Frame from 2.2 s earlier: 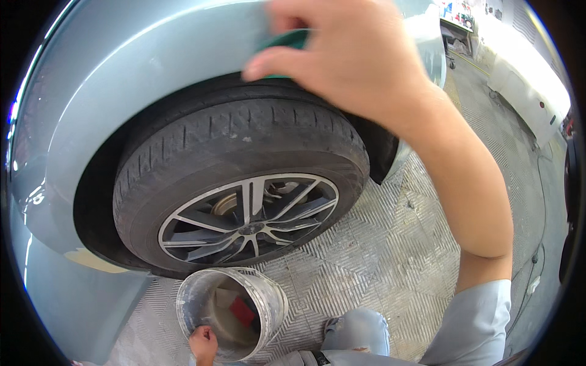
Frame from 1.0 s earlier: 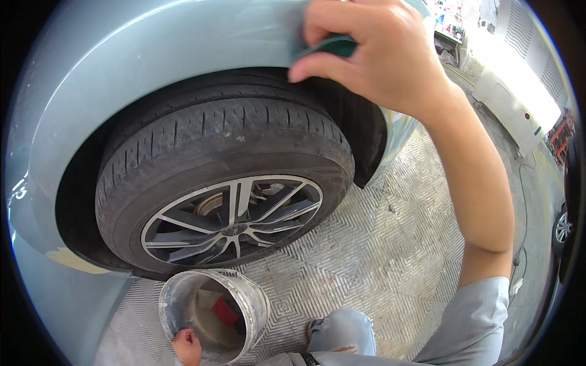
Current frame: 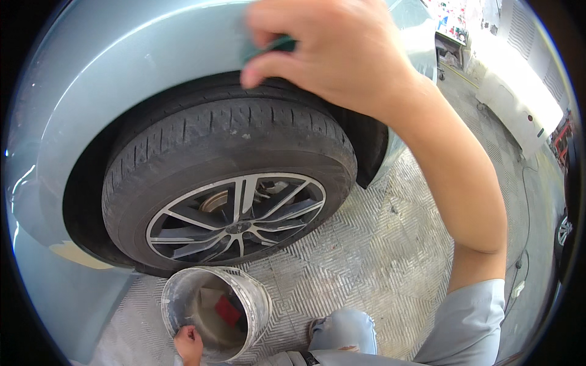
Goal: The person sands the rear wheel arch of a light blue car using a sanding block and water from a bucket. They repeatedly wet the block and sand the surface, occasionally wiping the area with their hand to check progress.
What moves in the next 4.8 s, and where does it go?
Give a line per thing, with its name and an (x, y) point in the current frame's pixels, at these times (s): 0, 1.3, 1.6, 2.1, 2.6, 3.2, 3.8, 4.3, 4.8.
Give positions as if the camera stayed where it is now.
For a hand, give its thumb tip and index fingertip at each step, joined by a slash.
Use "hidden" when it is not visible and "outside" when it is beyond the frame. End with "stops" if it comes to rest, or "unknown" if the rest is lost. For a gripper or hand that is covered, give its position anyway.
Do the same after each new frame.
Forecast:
green perforated sanding disc: (273, 47) (319, 46) (365, 77) (420, 135) (430, 143) (322, 162) (199, 303) (234, 283) (261, 312)
left hand: (193, 332)/(192, 330) (191, 331)/(190, 328) (189, 330)/(188, 328) (187, 329)/(186, 327) (189, 329)/(189, 327) (189, 328)/(188, 326) (218, 335)/(212, 328) (204, 327)/(202, 324) (183, 313)/(168, 300)
right hand: (276, 72)/(305, 44) (302, 70)/(332, 52) (336, 90)/(371, 70) (334, 123)/(285, 66) (348, 134)/(318, 73) (314, 174)/(308, 100) (183, 299)/(180, 287) (244, 293)/(249, 290) (255, 308)/(260, 305)

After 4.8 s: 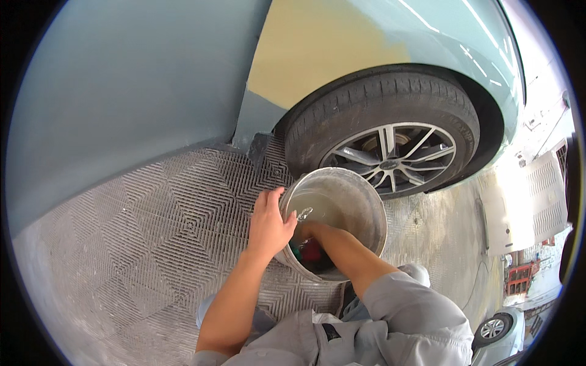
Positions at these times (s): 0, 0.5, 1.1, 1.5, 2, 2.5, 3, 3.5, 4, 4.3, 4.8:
green perforated sanding disc: (298, 251) (291, 247) (296, 243) (329, 205) (323, 197) (320, 201) (320, 211) (318, 206) (319, 208) (318, 202) (323, 210)
olive and black sanding block: hidden hidden hidden (363, 243) (363, 243) (363, 243) (328, 236) (352, 205) (374, 217) (370, 216) (363, 216)
left hand: (292, 214)/(281, 190) (284, 215)/(279, 186) (297, 206)/(294, 185) (323, 212)/(305, 183) (320, 211)/(294, 178) (323, 221)/(308, 193) (307, 220)/(302, 203) (309, 213)/(298, 193) (311, 202)/(306, 187) (300, 185)/(311, 187) (301, 188)/(311, 190)
right hand: (296, 244)/(297, 244) (285, 233)/(285, 238) (277, 219)/(271, 214) (313, 187)/(317, 183) (337, 202)/(321, 182) (331, 206)/(319, 200) (312, 231)/(317, 207) (337, 201)/(334, 185) (332, 196)/(326, 169) (326, 224)/(324, 177) (323, 228)/(321, 180)

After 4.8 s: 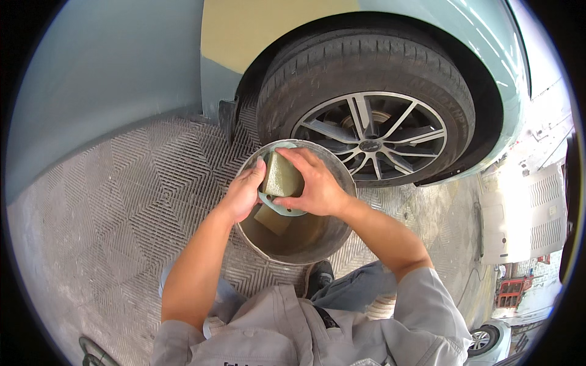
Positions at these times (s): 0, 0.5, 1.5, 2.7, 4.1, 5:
green perforated sanding disc: (282, 183) (281, 193) (281, 181) (255, 215) (225, 34) outside
olive and black sanding block: (283, 176) (287, 176) (330, 178) (246, 208) (134, 23) outside
left hand: (258, 157)/(275, 163) (278, 188)/(281, 178) (198, 169)/(194, 165) (226, 184)/(224, 172) (222, 192)/(215, 176) (223, 193)/(216, 178)
right hand: (281, 203)/(280, 150) (283, 212)/(277, 155) (281, 180)/(255, 165) (244, 219)/(251, 217) (245, 58)/(217, 29) (252, 18)/outside

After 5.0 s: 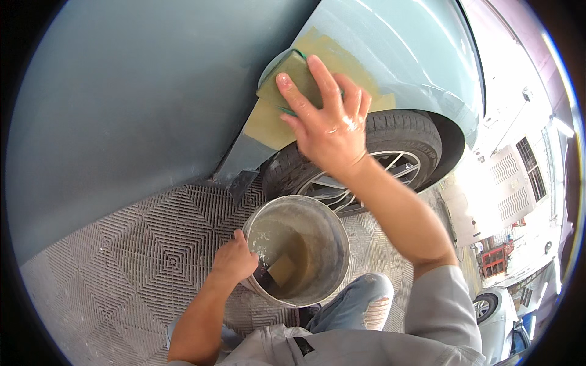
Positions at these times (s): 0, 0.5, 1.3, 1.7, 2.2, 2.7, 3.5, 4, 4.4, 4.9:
green perforated sanding disc: (284, 71) (288, 64) (315, 41) (283, 72) (321, 58) (308, 63) (312, 68) (302, 77) (324, 81) (316, 74)
olive and black sanding block: (291, 84) (295, 77) (324, 42) (299, 80) (325, 67) (311, 73) (311, 75) (307, 87) (332, 66) (321, 68)
left hand: (251, 254)/(237, 240) (250, 253)/(237, 240) (250, 254)/(236, 242) (249, 253)/(235, 239) (247, 254)/(229, 232) (245, 253)/(227, 235) (236, 251)/(218, 229) (240, 251)/(224, 237) (243, 253)/(227, 237) (243, 253)/(229, 240)
right hand: (299, 101)/(294, 59) (298, 102)/(275, 65) (314, 78)/(312, 35) (297, 112)/(275, 75) (305, 100)/(310, 60) (291, 106)/(291, 64) (296, 109)/(298, 71) (301, 121)/(299, 81) (309, 106)/(328, 68) (298, 99)/(306, 61)

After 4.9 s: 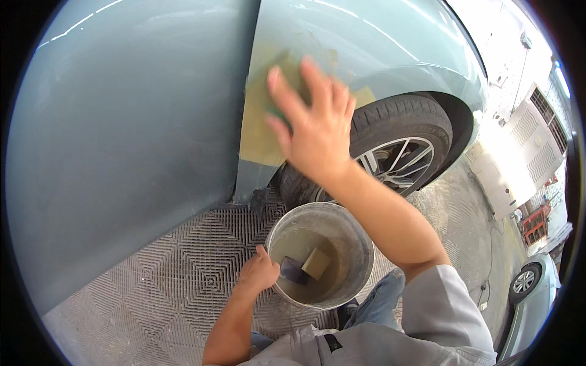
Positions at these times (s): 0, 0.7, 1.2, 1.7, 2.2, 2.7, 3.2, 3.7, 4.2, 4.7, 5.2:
green perforated sanding disc: (286, 91) (261, 91) (258, 98) (305, 88) (274, 125) (321, 83) (287, 119) (352, 84) (307, 104) (270, 120) (302, 198)
olive and black sanding block: (288, 84) (272, 87) (267, 100) (315, 74) (279, 132) (336, 77) (291, 122) (368, 81) (317, 96) (274, 125) (298, 185)
right hand: (280, 118)/(270, 84) (270, 121)/(260, 87) (273, 125)/(255, 94) (298, 116)/(303, 77) (280, 150)/(256, 134) (314, 108)/(329, 72) (294, 144)/(283, 117) (326, 115)/(349, 82) (301, 122)/(314, 86) (282, 141)/(266, 111) (305, 212)/(298, 181)

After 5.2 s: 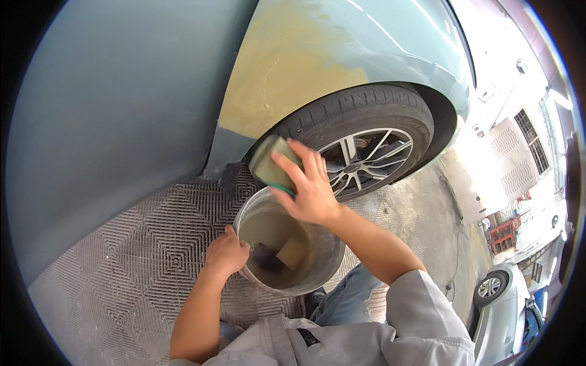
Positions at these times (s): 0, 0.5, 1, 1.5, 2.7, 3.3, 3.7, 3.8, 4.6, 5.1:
green perforated sanding disc: (277, 176) (284, 202) (289, 222) hidden hidden (278, 259) (290, 242) (291, 242) (302, 220) (338, 57)
olive and black sanding block: (275, 162) (276, 184) (278, 201) (264, 241) (264, 261) (265, 245) (262, 223) (260, 224) (301, 211) (356, 54)
left hand: (241, 243)/(227, 233) (238, 227)/(224, 215) (261, 223)/(243, 209) (273, 253)/(258, 217) (269, 269)/(260, 249) (277, 256)/(261, 226) (273, 231)/(254, 212) (274, 230)/(254, 214) (271, 249)/(273, 241) (249, 244)/(239, 209)
right hand: (279, 191)/(276, 157) (267, 255)/(268, 241) (288, 206)/(267, 204) (261, 228)/(256, 234) (250, 59)/(266, 8) (257, 211)/(248, 180) (277, 248)/(265, 223) (281, 245)/(267, 224) (292, 217)/(292, 201) (327, 75)/(356, 42)

